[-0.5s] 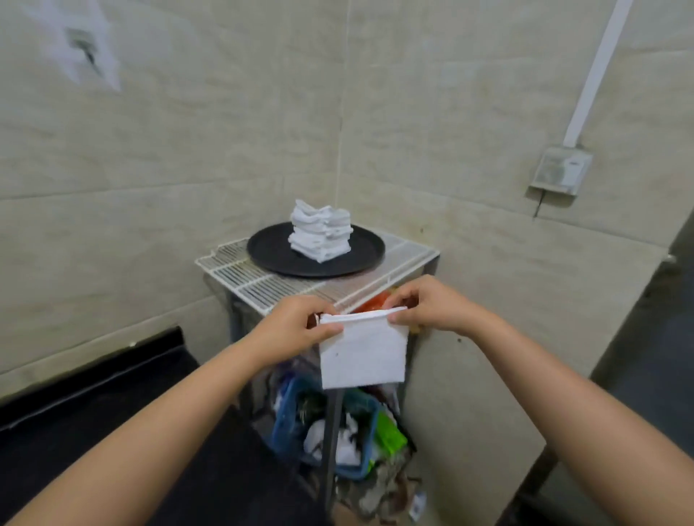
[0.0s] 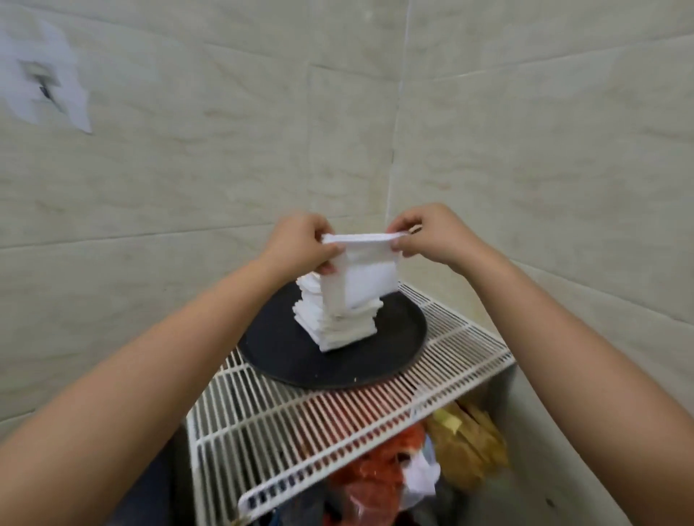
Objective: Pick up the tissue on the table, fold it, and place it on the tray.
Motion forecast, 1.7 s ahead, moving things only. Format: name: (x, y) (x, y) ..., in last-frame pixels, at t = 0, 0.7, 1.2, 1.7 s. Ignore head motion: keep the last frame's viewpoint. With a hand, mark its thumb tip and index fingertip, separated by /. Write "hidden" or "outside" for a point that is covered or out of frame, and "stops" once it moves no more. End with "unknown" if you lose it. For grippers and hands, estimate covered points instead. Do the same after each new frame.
folded white tissue: (361, 271) (345, 276) (329, 277) (329, 277)
left hand: (338, 244)/(337, 242) (348, 274)/(343, 263) (320, 262)/(323, 285) (318, 290)/(336, 296)
right hand: (396, 243)/(385, 236) (373, 281)/(361, 278) (362, 266)/(341, 283) (351, 276)/(343, 286)

